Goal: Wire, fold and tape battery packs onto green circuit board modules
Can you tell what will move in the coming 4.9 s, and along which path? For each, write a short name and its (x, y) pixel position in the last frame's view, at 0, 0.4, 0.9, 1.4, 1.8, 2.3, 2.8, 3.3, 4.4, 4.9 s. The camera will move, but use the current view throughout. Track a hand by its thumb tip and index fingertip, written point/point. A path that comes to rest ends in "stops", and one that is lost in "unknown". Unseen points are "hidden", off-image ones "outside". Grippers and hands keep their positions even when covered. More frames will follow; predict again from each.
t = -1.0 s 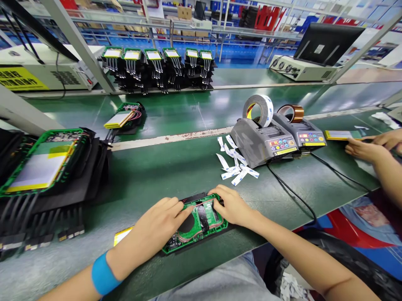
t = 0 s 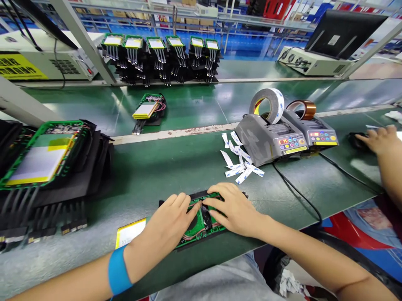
green circuit board module in black casing: (197, 219) (197, 220) (197, 219) (194, 223) (193, 223) (194, 224) (187, 229) (192, 224) (195, 223) (198, 220)
silver battery pack with yellow edges: (131, 235) (131, 235) (131, 235) (138, 239) (120, 253) (126, 247) (183, 229) (194, 232) (210, 219) (204, 219)
left hand: (183, 213)/(198, 205) (182, 218)/(194, 207) (175, 223)/(188, 209) (146, 251)/(150, 209) (118, 265)/(128, 219) (129, 260)/(138, 208) (152, 237)/(158, 211) (177, 219)/(181, 224) (177, 240)/(179, 217) (176, 236)/(178, 221)
right hand: (212, 209)/(205, 202) (214, 223)/(203, 203) (212, 229)/(204, 204) (205, 236)/(203, 206) (204, 237)/(197, 207) (215, 207)/(205, 190) (173, 263)/(167, 211) (193, 259)/(193, 208) (213, 245)/(214, 202) (205, 248)/(204, 204)

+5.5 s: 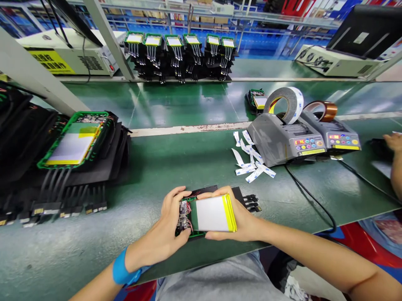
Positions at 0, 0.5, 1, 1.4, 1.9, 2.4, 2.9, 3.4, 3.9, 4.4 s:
green circuit board module in black casing: (207, 214) (209, 206) (210, 203) (209, 203) (209, 204) (212, 202) (210, 203) (212, 203) stops
silver battery pack with yellow edges: (214, 214) (200, 221) (197, 219) (200, 220) (203, 221) (215, 207) (214, 205) stops
left hand: (189, 227)/(192, 195) (196, 220)/(198, 197) (195, 218)/(197, 195) (196, 218)/(198, 195) (197, 219)/(199, 194) (203, 219)/(205, 193) (196, 213)/(192, 184) (202, 217)/(202, 188) (201, 215)/(211, 196) (198, 212)/(211, 196)
right hand: (209, 242)/(212, 199) (222, 207)/(221, 185) (216, 188)/(215, 192) (213, 191)/(213, 194) (211, 193)/(210, 197) (232, 230)/(220, 190) (223, 220)/(219, 196) (219, 218)/(216, 185) (224, 216)/(223, 176) (224, 205)/(219, 185)

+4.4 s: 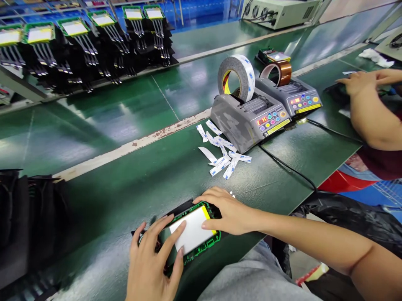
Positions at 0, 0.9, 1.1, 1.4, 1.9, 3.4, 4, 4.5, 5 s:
green circuit board module in black casing: (190, 233) (181, 250) (182, 250) (180, 249) (180, 253) (182, 254) (184, 252) (187, 246) (190, 241)
silver battery pack with yellow edges: (192, 230) (189, 245) (190, 245) (189, 246) (187, 246) (187, 248) (188, 245) (192, 238) (194, 232)
strip of yellow translucent tape: hidden hidden hidden hidden hidden hidden hidden (306, 120) (284, 132)
left hand: (177, 248)/(185, 225) (159, 266)/(147, 242) (158, 264)/(148, 241) (155, 263)/(147, 241) (157, 266)/(145, 247) (152, 254)/(158, 250) (177, 276)/(161, 249) unknown
right hand: (202, 228)/(193, 204) (155, 253)/(152, 249) (152, 255)/(155, 250) (159, 261)/(162, 254) (164, 237)/(156, 238) (169, 230)/(172, 233) (173, 241)/(170, 239) (307, 124)/(300, 127) (276, 137)/(277, 139)

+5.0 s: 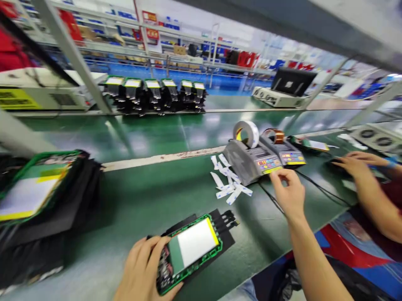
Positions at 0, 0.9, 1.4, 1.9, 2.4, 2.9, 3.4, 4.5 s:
silver battery pack with yellow edges: (195, 244) (191, 250) stops
strip of yellow translucent tape: (274, 171) (176, 242) (174, 244) (177, 244) stops
left hand: (170, 276)/(167, 243) (169, 289)/(168, 248) (168, 286)/(168, 247) (169, 284)/(168, 246) (172, 288)/(177, 241) (167, 281)/(174, 242) (169, 281)/(171, 244) (167, 272)/(165, 239)
right hand: (270, 174)/(270, 176) (177, 245)/(178, 235) (178, 246)/(176, 242) (174, 248)/(176, 241) (184, 248)/(181, 238) (182, 246)/(184, 235) (183, 254)/(175, 240) (187, 267)/(175, 229)

